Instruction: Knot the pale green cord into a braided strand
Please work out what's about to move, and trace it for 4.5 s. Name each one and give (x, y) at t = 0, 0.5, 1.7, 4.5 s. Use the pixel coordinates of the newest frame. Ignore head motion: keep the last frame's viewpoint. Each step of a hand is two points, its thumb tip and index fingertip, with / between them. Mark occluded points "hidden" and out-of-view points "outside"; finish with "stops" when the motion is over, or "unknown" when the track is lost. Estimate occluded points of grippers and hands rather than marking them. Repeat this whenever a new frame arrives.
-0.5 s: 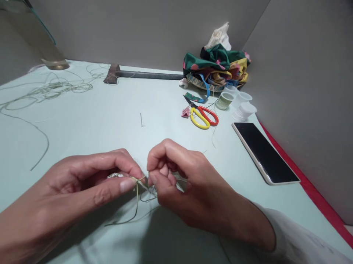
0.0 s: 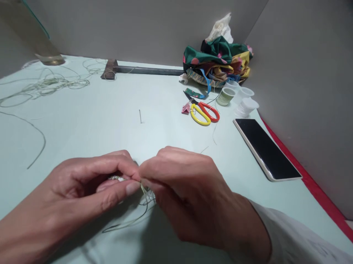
green and white braided cord strand: (132, 180) hidden (135, 172) (134, 183)
right hand: (153, 189)/(158, 214) (152, 160)/(149, 172) (138, 180)/(147, 200) (117, 200)/(143, 181)

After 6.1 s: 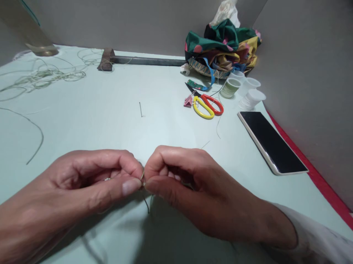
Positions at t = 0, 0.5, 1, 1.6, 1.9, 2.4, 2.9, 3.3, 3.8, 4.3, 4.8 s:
green and white braided cord strand: (142, 183) (131, 187) (128, 176) (129, 175) (132, 178) (128, 185) (128, 188) (119, 175) hidden hidden (153, 137)
right hand: (148, 186)/(163, 194) (146, 188)/(163, 202) (166, 194)/(136, 208) (146, 183)/(143, 201) (151, 183)/(150, 212) (152, 200)/(150, 239) (144, 206)/(150, 249) (132, 223)/(132, 231) unknown

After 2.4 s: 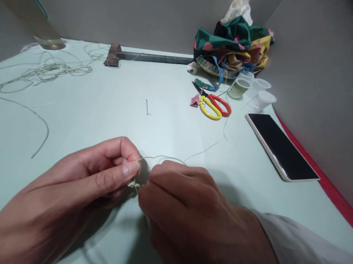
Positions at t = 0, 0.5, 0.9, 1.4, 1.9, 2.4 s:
green and white braided cord strand: (134, 185) (134, 188) (127, 174) hidden hidden hidden
left hand: (132, 157)/(136, 155) (152, 159)/(140, 176) (133, 147)/(136, 163) unknown
right hand: (159, 202)/(156, 242) (150, 207)/(156, 253) (141, 226)/(141, 236) unknown

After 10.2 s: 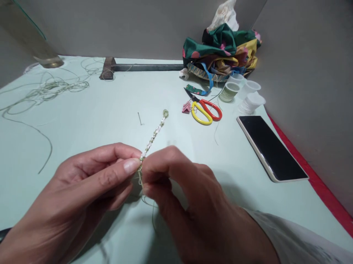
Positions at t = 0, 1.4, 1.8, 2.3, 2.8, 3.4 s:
green and white braided cord strand: (151, 141) (148, 137) (147, 141) (144, 143) (143, 143) (142, 140)
left hand: (141, 161)/(140, 160) (133, 161)/(133, 150) (134, 163)/(135, 154) (126, 165)/(122, 164) (129, 163)/(122, 174) (127, 162)/(121, 164)
right hand: (151, 183)/(148, 195) (147, 166)/(148, 179) (151, 169)/(163, 193) (147, 166)/(155, 176) (149, 166)/(153, 167) (140, 173)/(145, 173)

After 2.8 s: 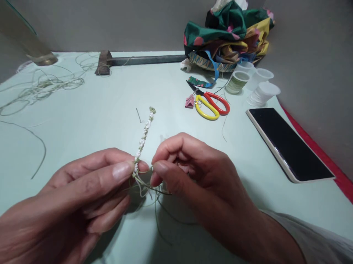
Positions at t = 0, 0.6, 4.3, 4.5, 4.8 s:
green and white braided cord strand: (142, 142) (141, 139) (165, 149) (161, 150) (162, 147)
left hand: (126, 167)/(120, 178) (124, 165)/(118, 166) unknown
right hand: (149, 171)/(154, 172) (139, 179)/(145, 179) (149, 172)/(169, 179) (150, 170)/(171, 178) (154, 168)/(176, 179)

